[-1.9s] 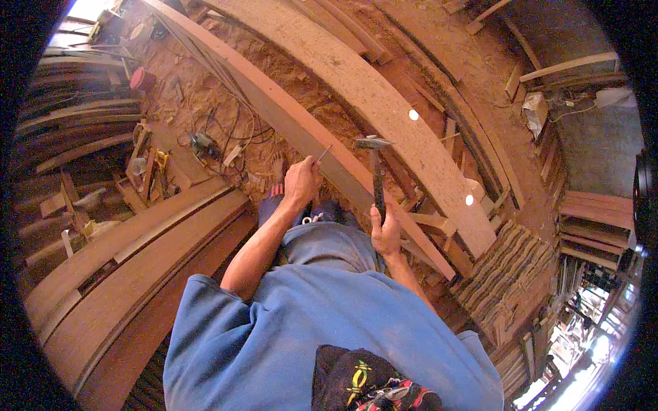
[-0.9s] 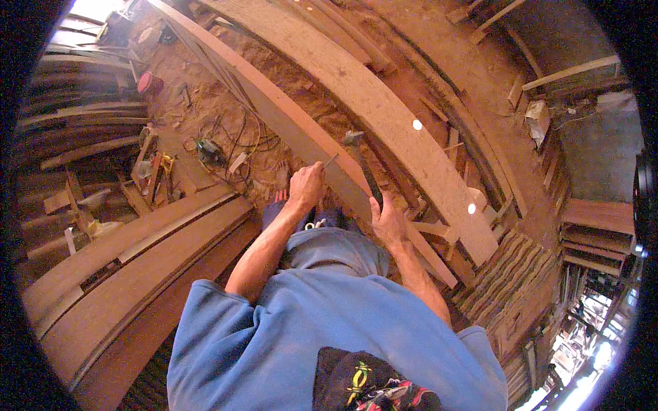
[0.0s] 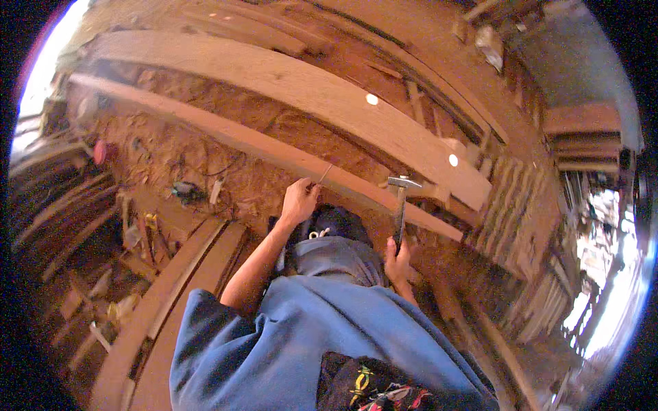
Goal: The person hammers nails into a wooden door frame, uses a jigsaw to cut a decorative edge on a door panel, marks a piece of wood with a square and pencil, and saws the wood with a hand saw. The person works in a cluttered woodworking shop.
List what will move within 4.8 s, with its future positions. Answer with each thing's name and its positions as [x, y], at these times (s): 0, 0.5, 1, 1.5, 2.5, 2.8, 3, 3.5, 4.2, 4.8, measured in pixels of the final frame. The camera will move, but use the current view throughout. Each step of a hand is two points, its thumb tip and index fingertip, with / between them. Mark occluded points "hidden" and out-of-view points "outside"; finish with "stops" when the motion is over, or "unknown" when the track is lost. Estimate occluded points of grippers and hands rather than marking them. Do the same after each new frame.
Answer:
hammer with dark handle: [400, 209] [415, 237] [421, 220] [419, 215] [402, 210] [408, 204] [406, 197] [419, 209] [406, 200] [395, 204]
thin metal nail punch: [324, 175] [365, 205] [373, 205] [371, 202] [372, 201] [371, 202] [373, 202] [371, 201] stops
left hand: [318, 185]/[315, 184] [359, 216]/[356, 214] [372, 215]/[366, 214] [368, 214]/[363, 213] [370, 216]/[366, 217] [370, 215]/[365, 217] [372, 217]/[367, 217] [370, 213]/[365, 211] [368, 217]/[364, 216] [366, 212]/[361, 213]
right hand: [390, 239]/[390, 237] [395, 264]/[394, 267] [415, 251]/[413, 246] [419, 243]/[417, 237] [412, 237]/[417, 224] [413, 234]/[417, 218] [415, 229]/[418, 214] [422, 241]/[422, 226] [414, 237]/[415, 226] [405, 233]/[410, 220]

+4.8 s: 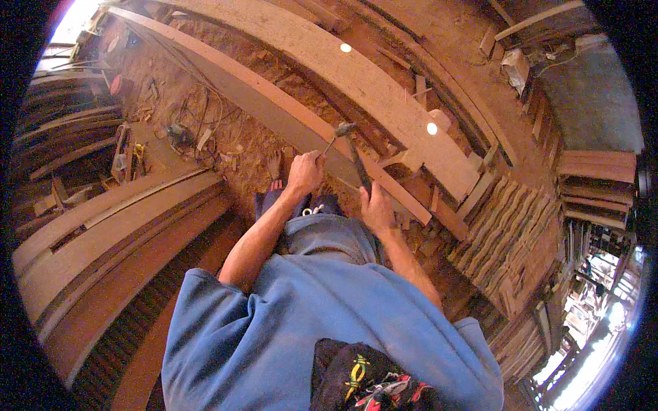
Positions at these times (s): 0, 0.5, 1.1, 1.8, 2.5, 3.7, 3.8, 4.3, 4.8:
hammer with dark handle: [356, 156] [381, 171] [405, 200] [387, 194] [438, 201] [395, 189] [397, 190] [413, 211] [392, 188]
thin metal nail punch: [328, 147] [316, 154] [362, 178] [365, 179] [368, 177] [371, 176] [371, 176] [386, 190] [326, 145]
left hand: [323, 158]/[319, 161] [314, 152]/[314, 156] [354, 190]/[353, 187] [359, 189]/[359, 187] [360, 189]/[359, 189] [364, 187]/[362, 186] [364, 186]/[363, 185] [370, 199]/[373, 194] [323, 154]/[320, 158]
right hand: [362, 191]/[373, 181] [373, 204]/[382, 195] [389, 228]/[391, 226] [382, 226]/[394, 219] [403, 223]/[411, 220] [388, 221]/[399, 217] [388, 222]/[400, 217] [394, 239]/[398, 237] [382, 220]/[386, 219]

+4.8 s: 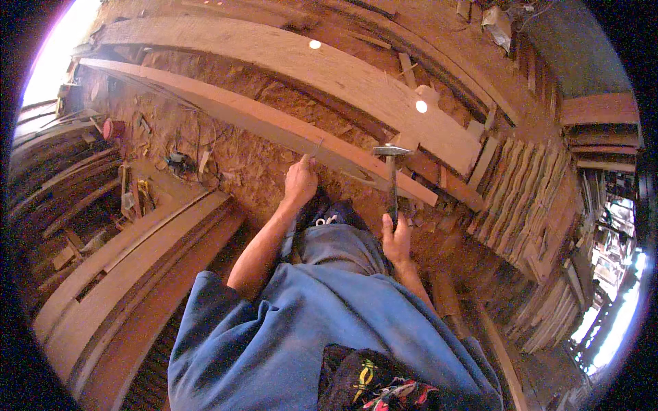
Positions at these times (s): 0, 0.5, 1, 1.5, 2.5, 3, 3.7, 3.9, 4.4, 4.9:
hammer with dark handle: [392, 181] [366, 158] [357, 157] [426, 182] [441, 202] [431, 198] [455, 186] [429, 195] [435, 189] [448, 197]
thin metal nail punch: [317, 150] [324, 149] [324, 146] [379, 184] [398, 188] [397, 186] [398, 189] [399, 189] [397, 188] [397, 195]
left hand: [316, 161]/[313, 164] [318, 159]/[319, 167] [318, 160]/[319, 165] [372, 194]/[370, 193] [396, 206]/[390, 200] [394, 205]/[389, 196] [393, 206]/[390, 204] [392, 208]/[390, 204] [392, 204]/[388, 202] [396, 202]/[391, 200]
right hand: [386, 216]/[391, 213] [359, 195]/[372, 186] [361, 193]/[376, 186] [420, 217]/[423, 207] [442, 235]/[444, 222] [439, 230]/[440, 214] [448, 228]/[451, 213] [440, 220]/[445, 217] [441, 226]/[443, 213] [449, 230]/[450, 216]

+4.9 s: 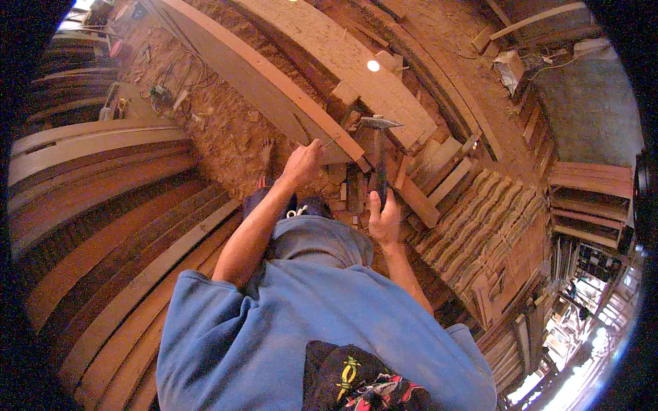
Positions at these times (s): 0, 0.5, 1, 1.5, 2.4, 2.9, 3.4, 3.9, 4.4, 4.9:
hammer with dark handle: [380, 156] [364, 150] [369, 156] [380, 160] [372, 155] [367, 144] [359, 146] [383, 158] [379, 137] [309, 80]
thin metal nail punch: [325, 145] [332, 140] [333, 141] [337, 140] [334, 140] [334, 140] [335, 138] [344, 146] [270, 81] [267, 80]
left hand: [321, 152]/[317, 149] [323, 150]/[319, 152] [325, 150]/[321, 151] [330, 162]/[326, 149] [325, 153]/[322, 151] [324, 155]/[323, 148] [327, 157]/[324, 150] [337, 162]/[336, 154] [267, 94]/[264, 96] [256, 92]/[256, 94]
right hand: [372, 192]/[381, 184] [362, 187]/[375, 181] [366, 185]/[379, 175] [372, 194]/[381, 186] [366, 186]/[378, 181] [366, 182]/[377, 180] [362, 181]/[373, 176] [376, 189]/[383, 185] [365, 171]/[370, 170] [304, 108]/[323, 108]

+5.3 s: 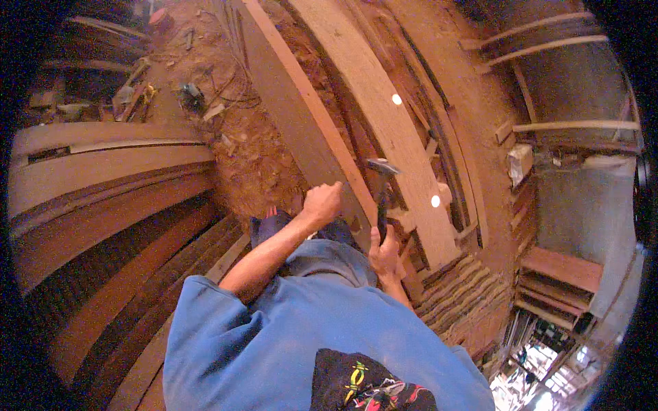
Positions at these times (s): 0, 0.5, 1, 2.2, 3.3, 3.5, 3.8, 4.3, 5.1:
hammer with dark handle: [382, 195] [389, 162] [342, 107] [297, 61] [295, 30] [289, 25] [276, 8] [283, 7] outside
thin metal nail punch: [347, 184] [352, 181] [267, 58] [273, 55] [243, 11] [244, 11] [246, 10] [250, 11] outside
left hand: [336, 196]/[335, 193] [338, 178]/[335, 184] [262, 66]/[260, 68] [259, 66]/[258, 68] [235, 15]/[234, 19] [234, 18]/[232, 21] [235, 18]/[234, 21] [235, 21]/[235, 22] outside
right hand: [373, 228]/[381, 221] [371, 195]/[376, 190] [333, 142]/[346, 136] [299, 82]/[315, 85] [288, 47]/[304, 52] [280, 40]/[297, 48] [271, 21]/[286, 28] [273, 23]/[286, 23] [241, 3]/[252, 5]

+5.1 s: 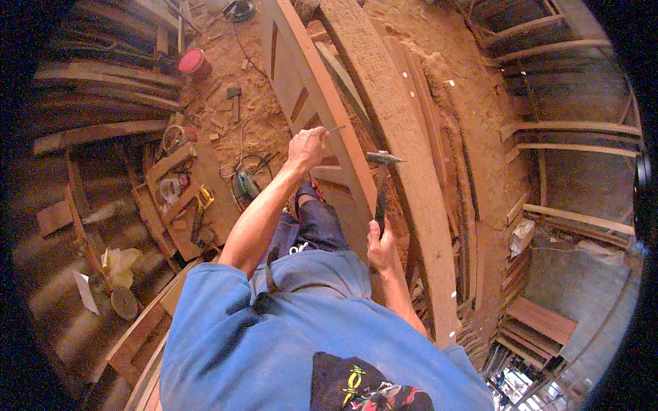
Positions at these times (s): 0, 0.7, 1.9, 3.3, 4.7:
hammer with dark handle: [381, 188] [375, 145] [316, 22] [196, 53] hidden
thin metal nail punch: [336, 128] [322, 97] outside hidden hidden
left hand: [326, 134]/[322, 136] [312, 106]/[309, 107] outside [215, 69]/[214, 73] [395, 130]/[425, 129]
right hand: [372, 222]/[377, 214] [360, 174]/[363, 175] [309, 35]/[324, 46] [201, 65]/[210, 68] [158, 171]/[158, 168]

